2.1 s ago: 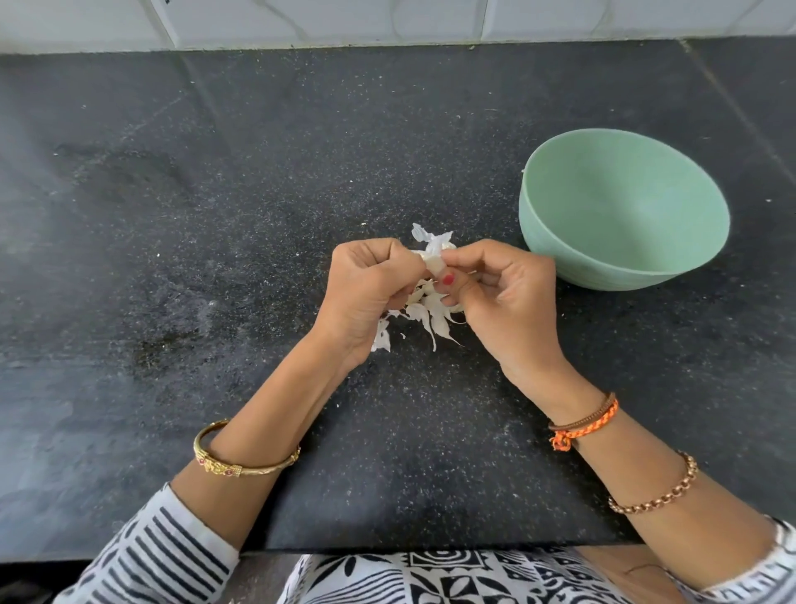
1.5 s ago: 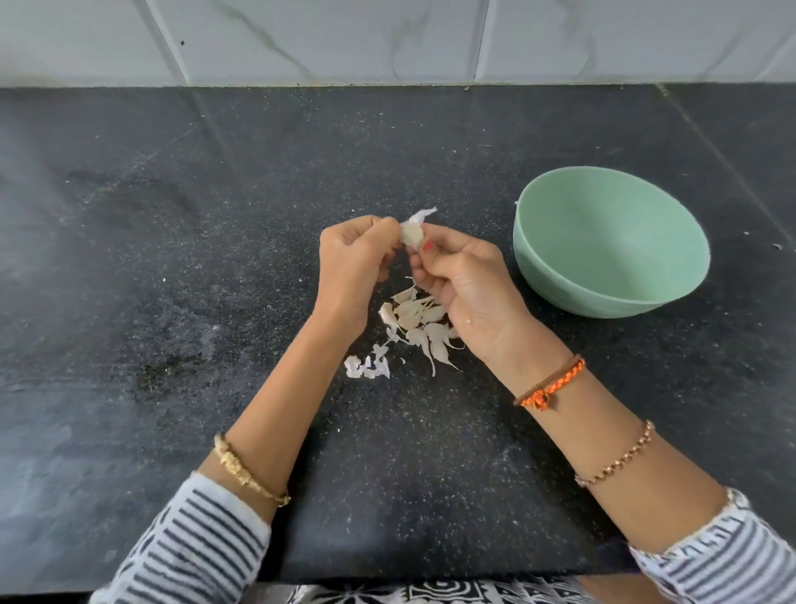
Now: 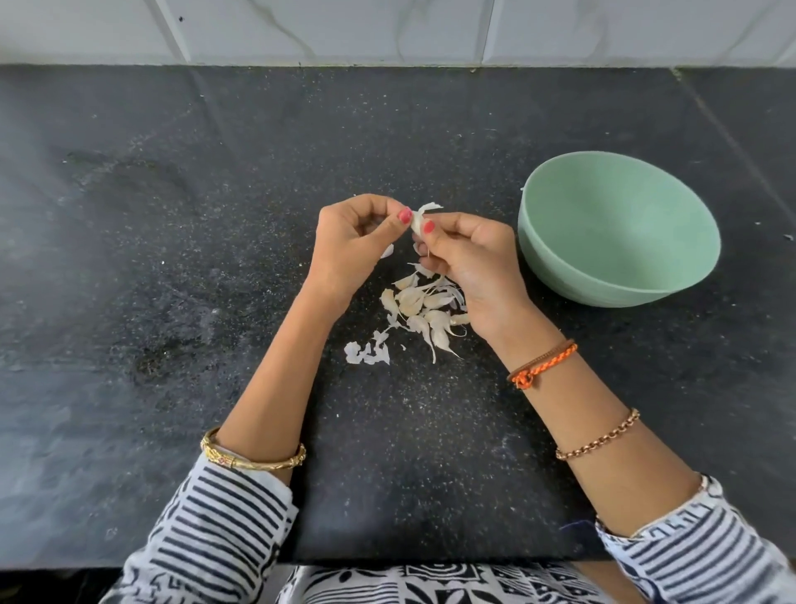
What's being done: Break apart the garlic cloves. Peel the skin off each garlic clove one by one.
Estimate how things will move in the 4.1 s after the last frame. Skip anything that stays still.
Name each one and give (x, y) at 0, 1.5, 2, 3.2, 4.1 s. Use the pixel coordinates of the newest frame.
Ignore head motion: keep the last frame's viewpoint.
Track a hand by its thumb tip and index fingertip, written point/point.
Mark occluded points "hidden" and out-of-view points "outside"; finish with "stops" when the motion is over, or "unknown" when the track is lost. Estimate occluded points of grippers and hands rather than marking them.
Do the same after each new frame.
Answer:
left hand: (406, 210)/(410, 218) (369, 216)/(359, 216) (406, 217)/(407, 196) (395, 207)/(389, 224) (397, 220)/(399, 222)
right hand: (415, 225)/(411, 221) (433, 229)/(422, 232) (413, 223)/(413, 224) (426, 220)/(420, 209) (422, 219)/(421, 205)

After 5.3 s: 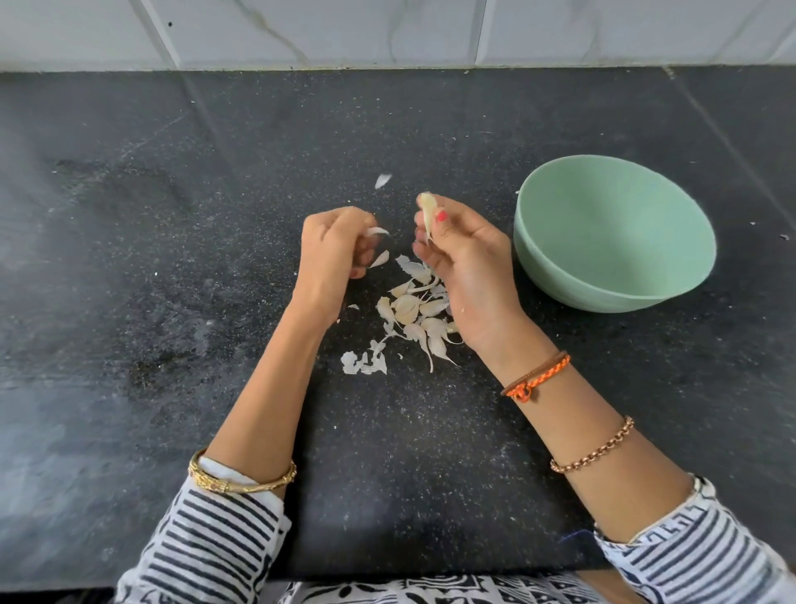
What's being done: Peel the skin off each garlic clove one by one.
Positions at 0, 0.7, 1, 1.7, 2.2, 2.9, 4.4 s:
garlic clove: (428, 207) (415, 225) (425, 223) (420, 228) (421, 228) (425, 214) (404, 233)
left hand: (372, 224)/(367, 240) (403, 220)/(409, 228) (412, 223)/(413, 240) (405, 219)/(418, 211) (403, 224)/(417, 223) (420, 219)/(430, 216) (392, 232)/(397, 249)
right hand: (424, 214)/(418, 201) (414, 231)/(415, 213) (422, 229)/(421, 214) (431, 228)/(418, 212) (434, 225)/(423, 214) (432, 220)/(427, 206) (409, 227)/(407, 220)

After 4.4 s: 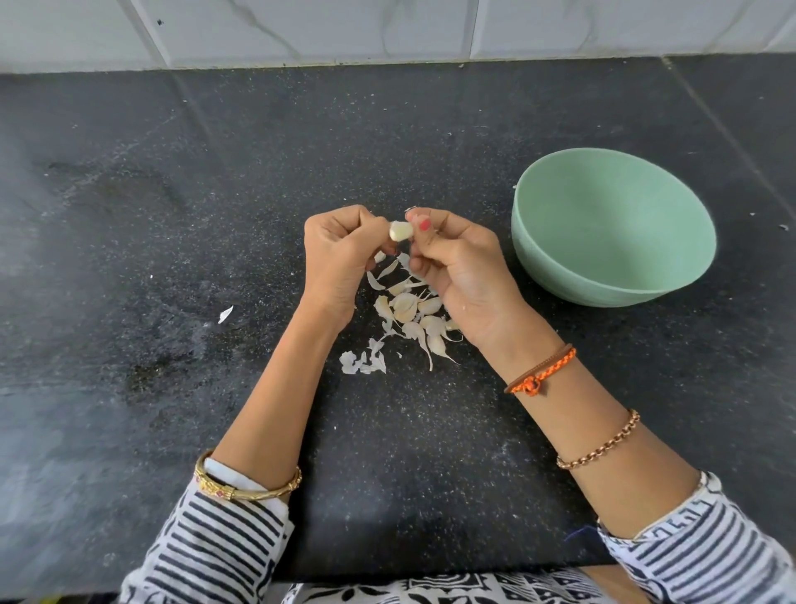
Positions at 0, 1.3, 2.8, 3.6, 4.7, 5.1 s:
garlic clove: (400, 230) (416, 212) (402, 239) (418, 214) (422, 210) (420, 217)
left hand: (388, 230)/(394, 247) (388, 201)/(396, 191) (392, 209)/(400, 217) (410, 224)/(413, 209) (393, 209)/(403, 200) (409, 214)/(415, 207)
right hand: (406, 224)/(404, 218) (421, 212)/(417, 205) (402, 236)/(394, 244) (414, 216)/(417, 203) (425, 209)/(421, 198) (417, 223)/(415, 209)

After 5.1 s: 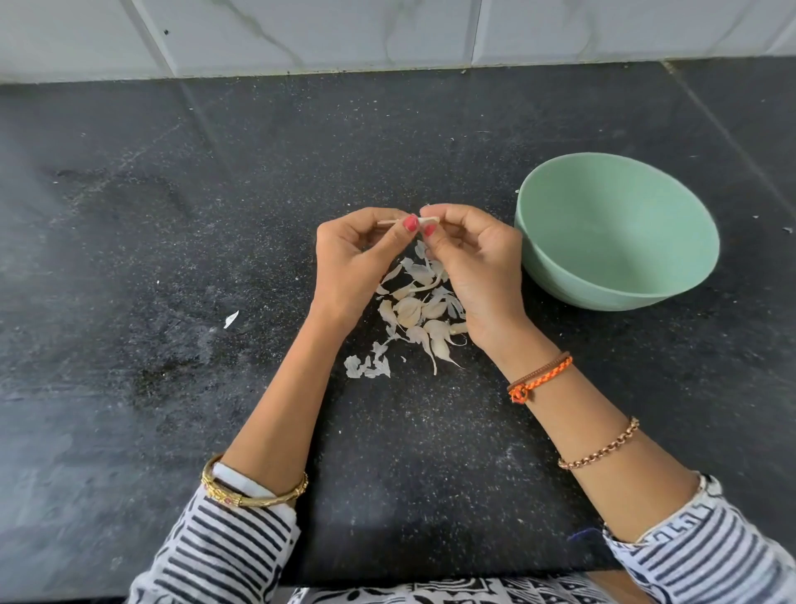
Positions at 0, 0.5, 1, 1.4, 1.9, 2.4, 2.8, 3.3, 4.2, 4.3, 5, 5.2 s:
garlic clove: (424, 222) (408, 232) (418, 218) (422, 220) (413, 221) (411, 233) (401, 237) (428, 218) (501, 326) (532, 353) (610, 370) (610, 370)
left hand: (413, 219)/(418, 212) (403, 225)/(407, 239) (380, 202)/(366, 250) (393, 221)/(400, 195) (403, 218)/(406, 214) (417, 231)/(415, 230) (390, 214)/(391, 221) (384, 206)/(388, 254) (397, 280)/(409, 263) (400, 294)/(422, 268) (401, 296)/(420, 286) (402, 291)/(417, 280)
right hand: (420, 228)/(419, 215) (416, 235)/(414, 231) (423, 209)/(415, 227) (420, 229)/(424, 212) (414, 226)/(419, 208) (427, 222)/(417, 233) (420, 224)/(412, 229) (441, 216)/(418, 211) (484, 309)/(481, 290) (514, 340)/(516, 323) (597, 355)/(610, 329) (572, 352)/(579, 322)

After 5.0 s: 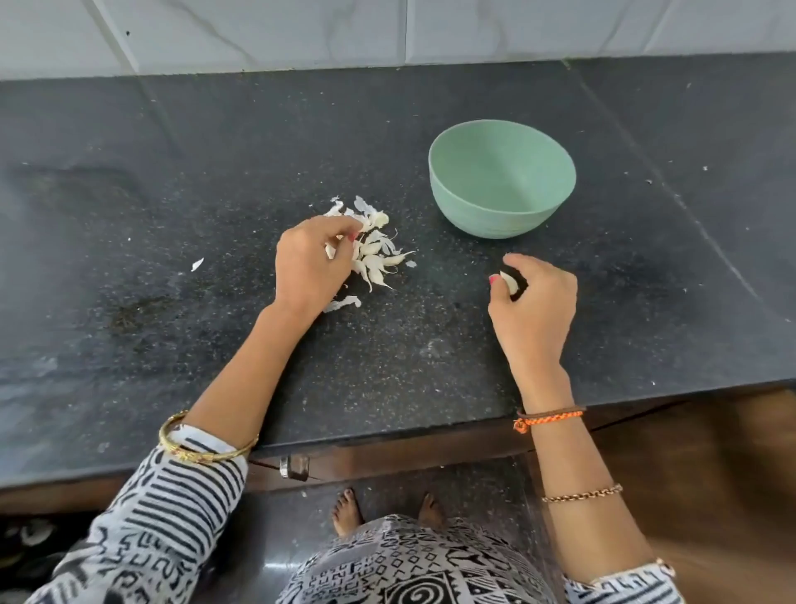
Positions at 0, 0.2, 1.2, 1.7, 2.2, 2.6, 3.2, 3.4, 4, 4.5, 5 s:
garlic clove: hidden hidden hidden hidden hidden (353, 227) (344, 227) (342, 221) (351, 195) (353, 197) (348, 201)
left hand: (342, 235)/(357, 228) (342, 231)/(354, 222) (326, 219)/(336, 205) (311, 186)/(320, 179) (314, 189)/(324, 190) (325, 189)/(330, 195) (317, 201)/(326, 200) (310, 194)/(319, 190) (342, 187)/(350, 187) (342, 199)/(349, 199) (346, 200)/(332, 217)
right hand: (500, 275)/(509, 254) (474, 264)/(477, 241) (342, 235)/(346, 219) (336, 225)/(330, 215) (339, 250)/(342, 243) (346, 224)/(353, 212) (332, 226)/(342, 216) (333, 219)/(336, 213) (359, 185)/(352, 183) (363, 203)/(351, 181) (357, 205)/(344, 180)

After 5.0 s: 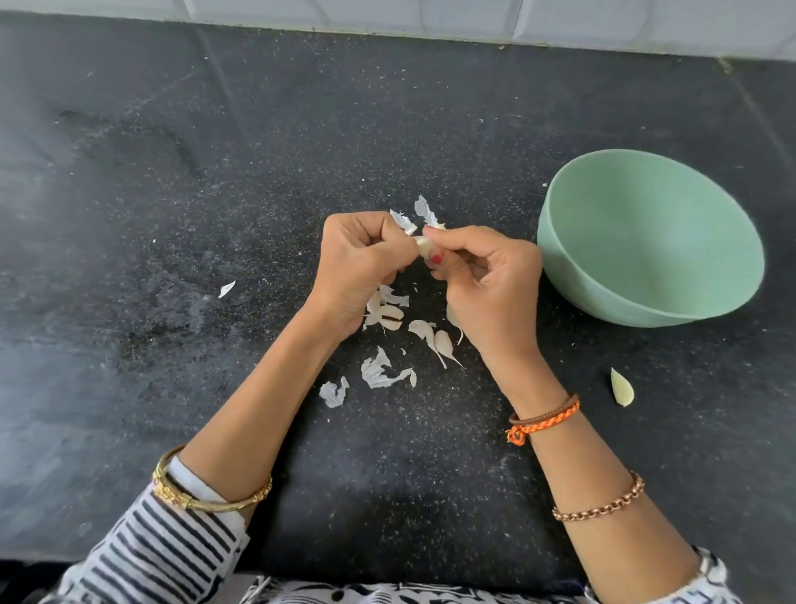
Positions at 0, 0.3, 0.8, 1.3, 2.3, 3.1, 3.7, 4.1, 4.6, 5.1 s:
garlic clove: (425, 247) (421, 235) (428, 233) (430, 224) (424, 234) (431, 224) (442, 225) (442, 221) (426, 236) (434, 234)
left hand: (425, 250)/(403, 267) (403, 240)/(394, 254) (412, 243)/(403, 259) (412, 219)/(404, 253) (405, 239)/(410, 255) (417, 215)/(410, 253) (425, 229)/(438, 222) (427, 226)/(438, 229) (420, 238)/(417, 254) (405, 231)/(392, 249)
right hand: (434, 247)/(425, 215) (413, 248)/(426, 198) (420, 235)/(426, 199) (425, 232)/(433, 197) (428, 238)/(427, 210) (430, 233)/(430, 215) (431, 236)/(435, 214) (435, 230)/(437, 202) (432, 225)/(425, 217) (422, 234)/(424, 221)

